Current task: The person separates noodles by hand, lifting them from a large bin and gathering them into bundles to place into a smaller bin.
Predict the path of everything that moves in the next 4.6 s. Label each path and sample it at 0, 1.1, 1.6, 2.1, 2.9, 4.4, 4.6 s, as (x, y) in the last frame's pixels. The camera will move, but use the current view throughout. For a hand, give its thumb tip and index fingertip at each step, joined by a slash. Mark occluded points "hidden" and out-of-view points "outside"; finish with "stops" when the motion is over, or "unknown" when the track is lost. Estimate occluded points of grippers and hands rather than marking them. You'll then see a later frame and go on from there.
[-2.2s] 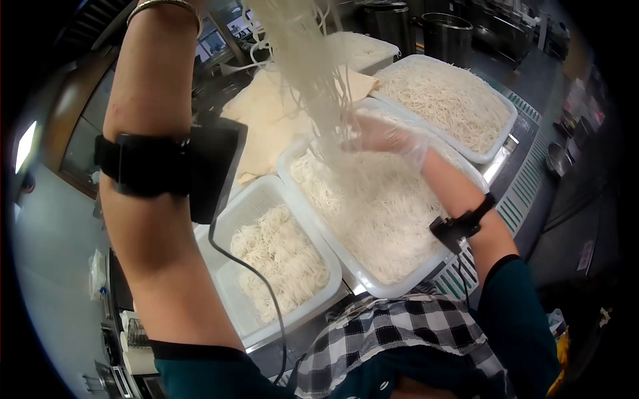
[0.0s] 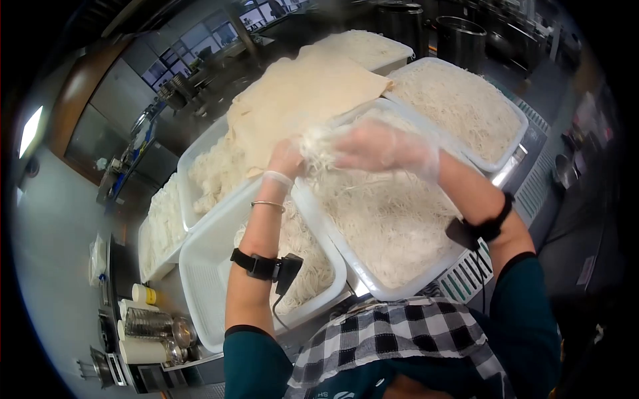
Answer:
bundle of white noodles: (321, 152) (348, 107) (371, 164) (230, 194) (262, 252) hidden hidden
bundle of white noodles: hidden hidden hidden hidden hidden (275, 39) (343, 125)
left hand: (310, 146)/(311, 143) (348, 124)/(336, 99) (350, 163)/(360, 147) (211, 194)/(218, 182) (249, 249)/(246, 241) outside (362, 102)/(366, 95)
right hand: (343, 163)/(343, 151) (367, 116)/(352, 112) (355, 132)/(356, 130) (401, 171)/(403, 177) (459, 152)/(459, 135) (371, 127)/(369, 126) (365, 105)/(369, 96)

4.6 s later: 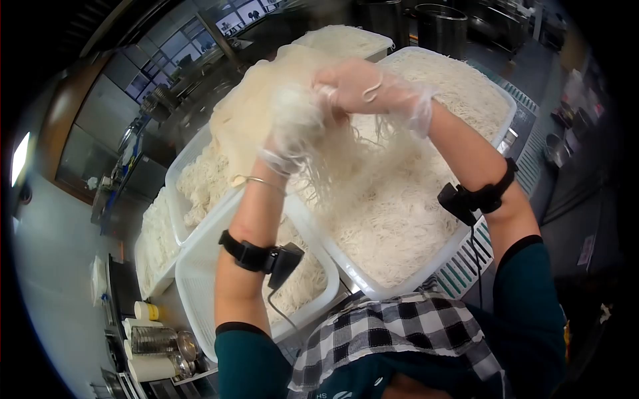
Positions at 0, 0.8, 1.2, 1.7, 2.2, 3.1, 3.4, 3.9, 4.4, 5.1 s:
bundle of white noodles: (308, 125) (275, 105) (287, 79) (334, 166) (334, 174) (323, 163) (318, 161) (319, 192) (259, 186) (221, 285)
left hand: (325, 98)/(330, 89) (257, 82)/(271, 75) (253, 48)/(251, 42) (314, 163)/(322, 151) (315, 177)/(323, 160) (320, 195)/(315, 176) (329, 176)/(294, 154) (318, 188)/(315, 171) (269, 200)/(271, 193) (207, 293)/(207, 287)
right hand: (327, 100)/(332, 90) (419, 137)/(428, 140) (344, 138)/(336, 130) (350, 144)/(341, 145) (325, 160)/(326, 163) (343, 163)/(332, 159) (337, 157)/(322, 152) (324, 172)/(317, 164) (361, 186)/(358, 184) (405, 181)/(417, 183)

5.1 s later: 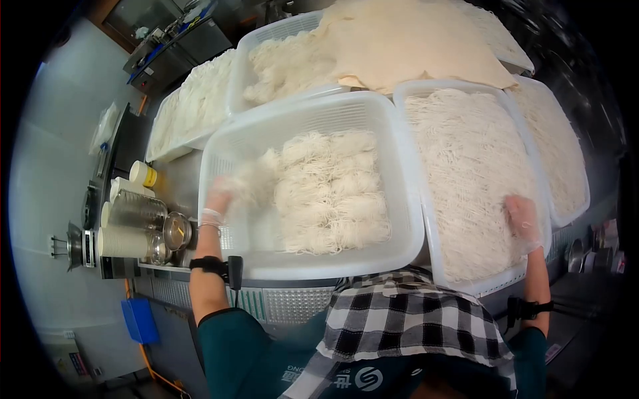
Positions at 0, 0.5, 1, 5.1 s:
bundle of white noodles: (252, 182) (284, 177) (332, 185) hidden
left hand: (231, 184)/(233, 177) (268, 183)/(273, 172) (343, 152)/(351, 135) unknown
right hand: (506, 198)/(510, 206) (543, 208)/(547, 186) (523, 264)/(533, 257) (516, 181)/(516, 173)

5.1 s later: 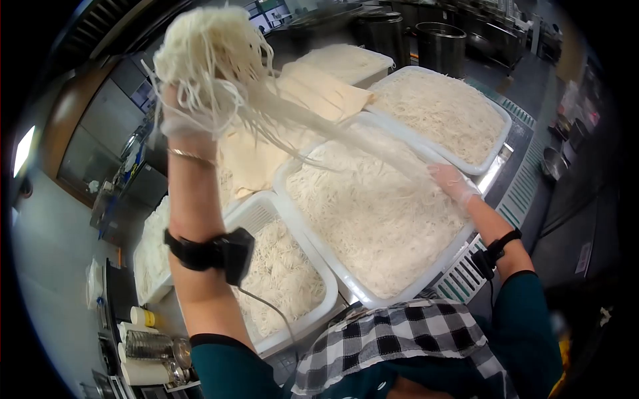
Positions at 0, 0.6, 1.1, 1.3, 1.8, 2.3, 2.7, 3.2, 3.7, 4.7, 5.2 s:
bundle of white noodles: (215, 60) (271, 84) (295, 161) (345, 201) (291, 101) (301, 96) (336, 217) (333, 182) (297, 213) (252, 306) hidden
left hand: (173, 49)/(195, 24) (251, 67)/(260, 53) (294, 161)/(301, 150) (335, 188)/(335, 189) (289, 110)/(299, 89) (300, 112)/(288, 84) (322, 204)/(327, 192) (305, 212)/(294, 190) (299, 222)/(296, 204) (249, 318)/(246, 303) (275, 206)/(276, 186)
right hand: (431, 175)/(428, 168) (332, 184)/(317, 170) (364, 195)/(364, 195) (353, 179)/(358, 172) (404, 184)/(399, 167) (327, 149)/(320, 122) (320, 176)/(316, 177) (348, 183)/(338, 184) (326, 217)/(325, 208) (409, 215)/(397, 194) (442, 78)/(426, 59)

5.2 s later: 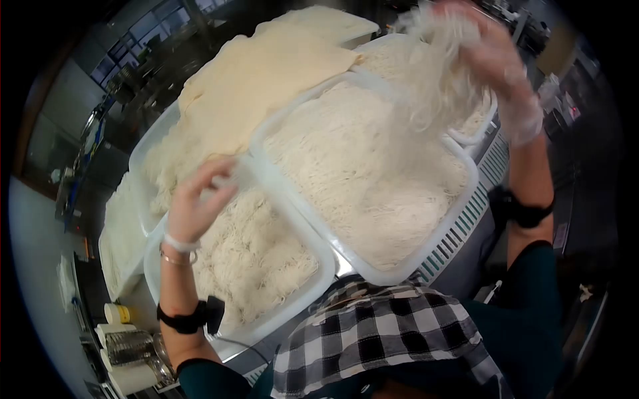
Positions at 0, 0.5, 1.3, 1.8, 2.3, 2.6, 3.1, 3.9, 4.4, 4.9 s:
bundle of white noodles: (434, 65) (360, 29) (151, 22) outside (286, 132) (275, 159) (219, 90) (300, 198) (291, 180) (277, 118)
left hand: (231, 187)/(231, 163) outside unknown
right hand: (448, 39)/(428, 15) outside (394, 121)/(390, 123) (367, 132)/(357, 98) (318, 76)/(322, 81) (399, 101)/(393, 114) (337, 113)/(321, 102) (337, 214)/(329, 195) (336, 187)/(330, 178) (344, 125)/(334, 115)

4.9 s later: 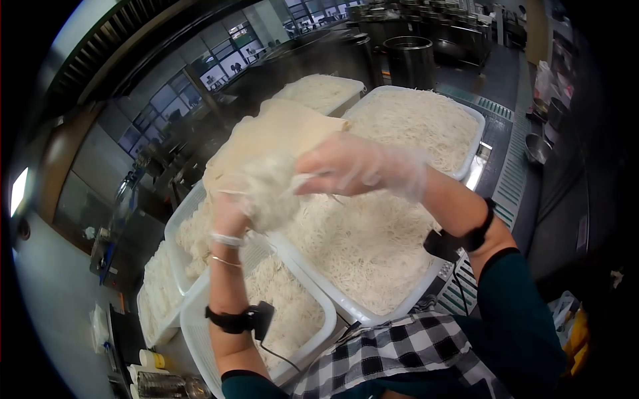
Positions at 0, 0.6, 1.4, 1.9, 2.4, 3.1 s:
bundle of white noodles: (268, 190) (323, 238) (288, 219) (267, 207) (287, 227) (185, 296)
left hand: (255, 191)/(254, 170) (310, 222)/(316, 211) unknown
right hand: (305, 189)/(302, 182) (311, 222)/(311, 212) unknown

